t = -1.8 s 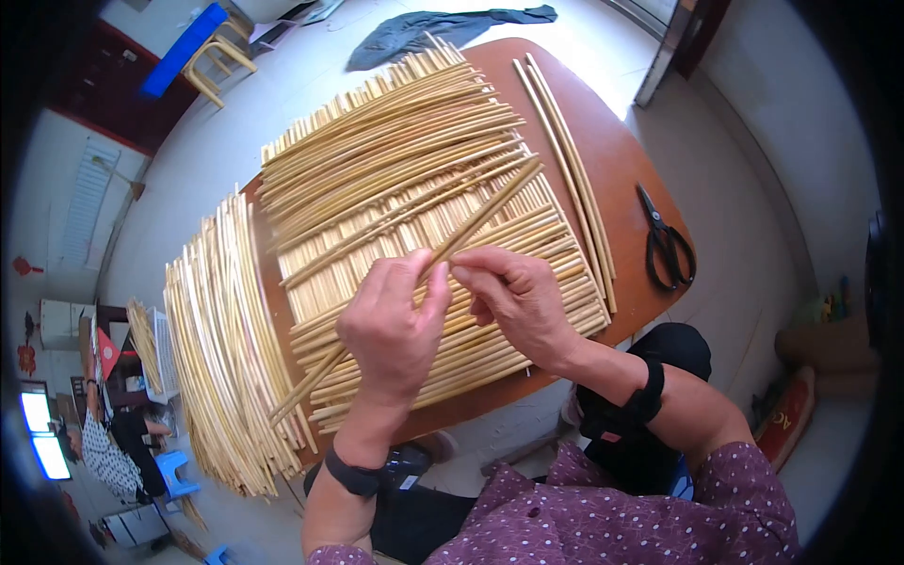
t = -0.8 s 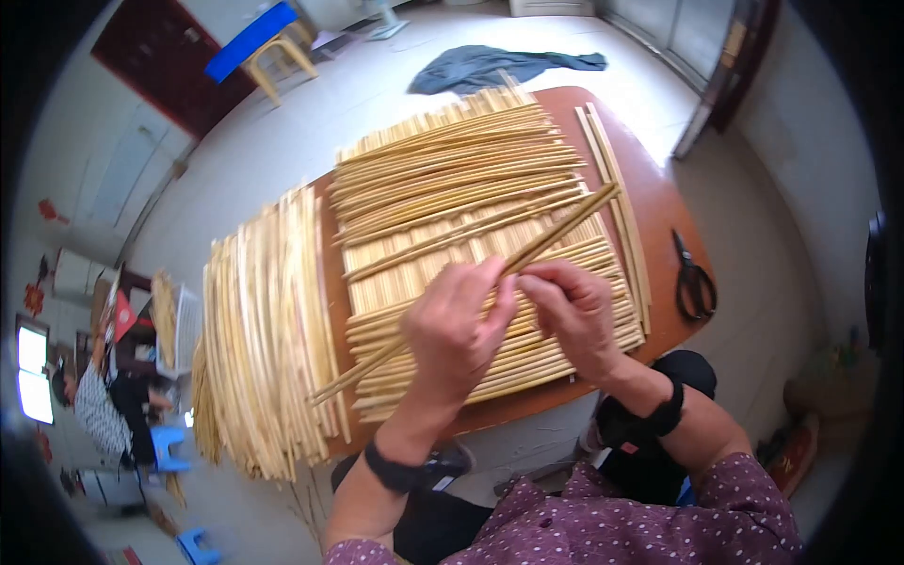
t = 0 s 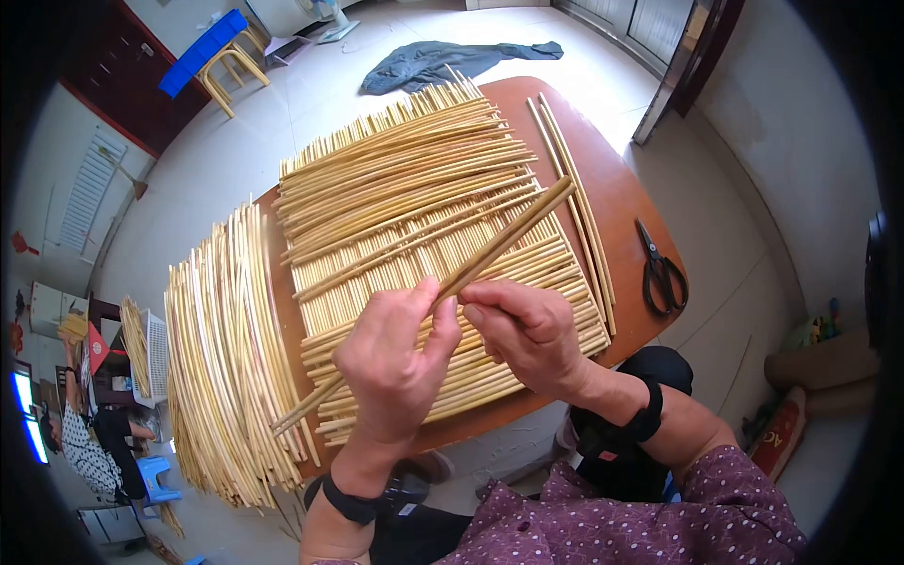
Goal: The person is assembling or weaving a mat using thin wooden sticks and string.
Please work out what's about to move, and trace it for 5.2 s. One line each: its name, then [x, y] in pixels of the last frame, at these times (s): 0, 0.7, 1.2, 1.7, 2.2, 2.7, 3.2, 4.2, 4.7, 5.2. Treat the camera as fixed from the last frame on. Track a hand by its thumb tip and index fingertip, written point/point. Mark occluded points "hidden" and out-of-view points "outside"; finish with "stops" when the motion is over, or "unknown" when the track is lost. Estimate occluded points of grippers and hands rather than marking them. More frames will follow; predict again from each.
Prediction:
pair of thin wooden sticks: [428, 302] [419, 310] [425, 312] [443, 326] [446, 329] [437, 310] [432, 319] [390, 263] [413, 256] [422, 258]
white string with needle: hidden hidden hidden [470, 285] [471, 282] [472, 280] [491, 327] [479, 305] [481, 272] [492, 260]
left hand: [442, 304]/[432, 281] [440, 302]/[430, 283] [442, 305]/[436, 286] [450, 323]/[445, 312] [452, 329]/[453, 321] [458, 313]/[453, 296] [471, 312]/[467, 297] [450, 230]/[438, 224] [466, 244]/[457, 244] [471, 252]/[463, 246]
right hand: [470, 314]/[464, 298] [467, 311]/[460, 297] [468, 305]/[463, 300] [485, 327]/[472, 305] [483, 326]/[471, 308] [480, 305]/[467, 312] [490, 269]/[476, 292] [443, 210]/[451, 205] [491, 79]/[488, 89] [505, 165]/[493, 164]

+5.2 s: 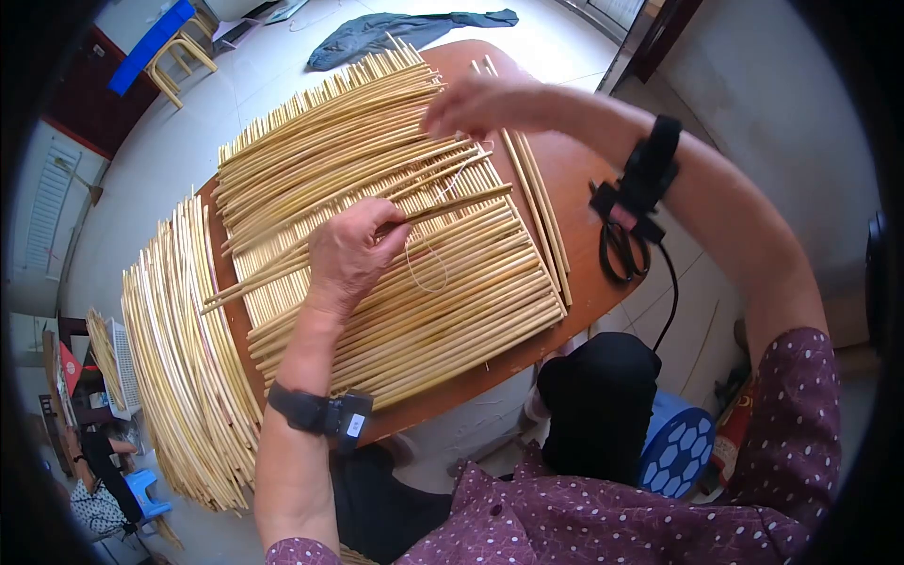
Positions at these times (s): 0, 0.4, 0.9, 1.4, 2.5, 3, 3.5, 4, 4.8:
pair of thin wooden sticks: [356, 236] [364, 235] [366, 246] [369, 250] [381, 246] [389, 245] [382, 257] stops
white string with needle: [431, 233] [421, 245] [470, 142] [477, 131] [449, 142] [451, 141] [435, 143] [446, 133] [491, 385]
left hand: [406, 226]/[397, 220] [409, 225]/[402, 219] [404, 234]/[398, 229] [408, 239]/[400, 236] [404, 243]/[410, 236] [409, 258]/[410, 230] [436, 293]/[414, 240] stops
right hand: [440, 129]/[428, 129] [421, 197]/[425, 193] [459, 77]/[466, 75] [480, 60]/[487, 59] [432, 50]/[431, 54] [446, 52]/[440, 60] [427, 44]/[430, 54] [418, 39]/[420, 50] [548, 553]/[552, 539]

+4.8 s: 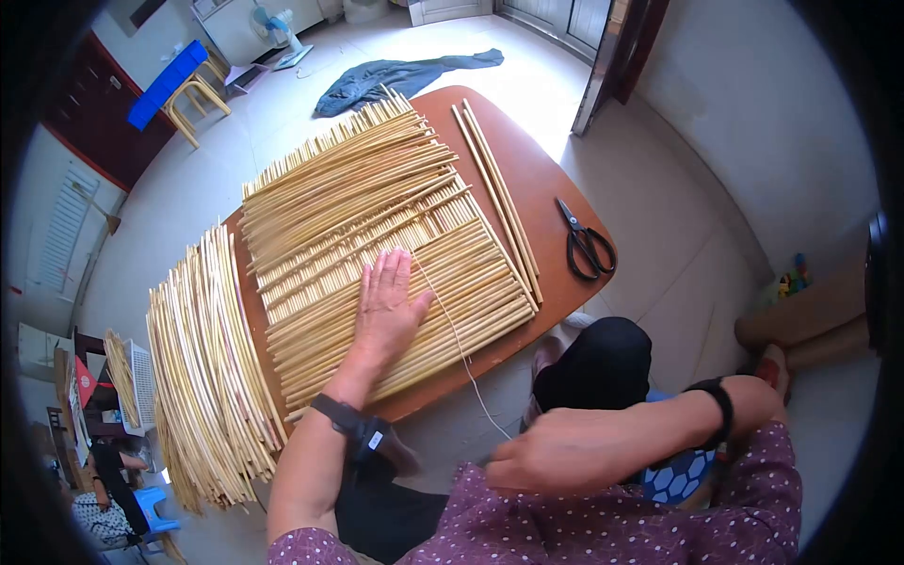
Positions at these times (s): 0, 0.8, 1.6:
pair of thin wooden sticks: [363, 240] [362, 238] [365, 275]
white string with needle: [460, 353] [440, 291] [452, 322]
left hand: [428, 294]/[403, 253] [350, 245]/[349, 227] [328, 293]/[334, 261]
right hand: [512, 496]/[517, 486] [364, 349]/[371, 349] [413, 229]/[402, 235]

